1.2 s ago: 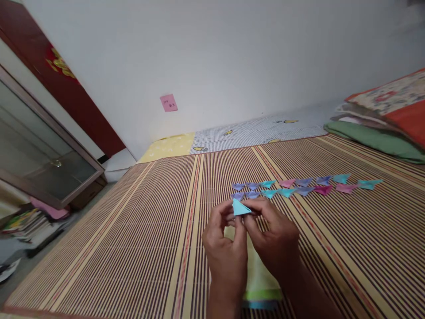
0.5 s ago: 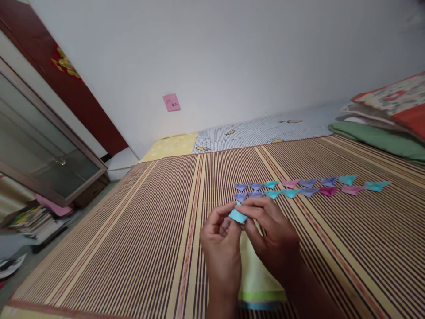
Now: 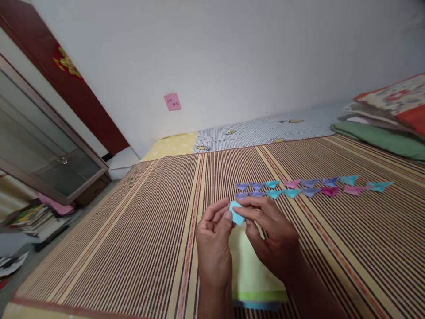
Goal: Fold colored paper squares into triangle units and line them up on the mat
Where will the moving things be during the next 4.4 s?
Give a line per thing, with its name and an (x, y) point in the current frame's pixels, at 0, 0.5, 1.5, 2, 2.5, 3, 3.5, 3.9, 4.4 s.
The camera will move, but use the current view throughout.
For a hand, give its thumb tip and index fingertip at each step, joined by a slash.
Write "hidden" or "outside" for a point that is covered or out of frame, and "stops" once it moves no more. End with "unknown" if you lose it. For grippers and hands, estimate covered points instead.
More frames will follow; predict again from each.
light blue folded paper: (236, 213) (240, 216) (240, 215) (247, 223) (241, 217) (240, 224) (240, 223) (231, 223) (235, 223)
left hand: (231, 209)/(227, 201) (242, 213)/(239, 207) (252, 219)/(247, 218) (259, 227)/(256, 235) (230, 206)/(240, 215) (238, 212)/(239, 217) (240, 214)/(241, 222) (230, 213)/(229, 220) (233, 213)/(234, 223)
right hand: (250, 218)/(234, 211) (243, 214)/(240, 211) (246, 208)/(247, 216) (247, 209)/(249, 220) (244, 211)/(244, 216) (241, 216)/(245, 220) (242, 214)/(241, 217) (236, 228)/(230, 224) (238, 219)/(240, 226)

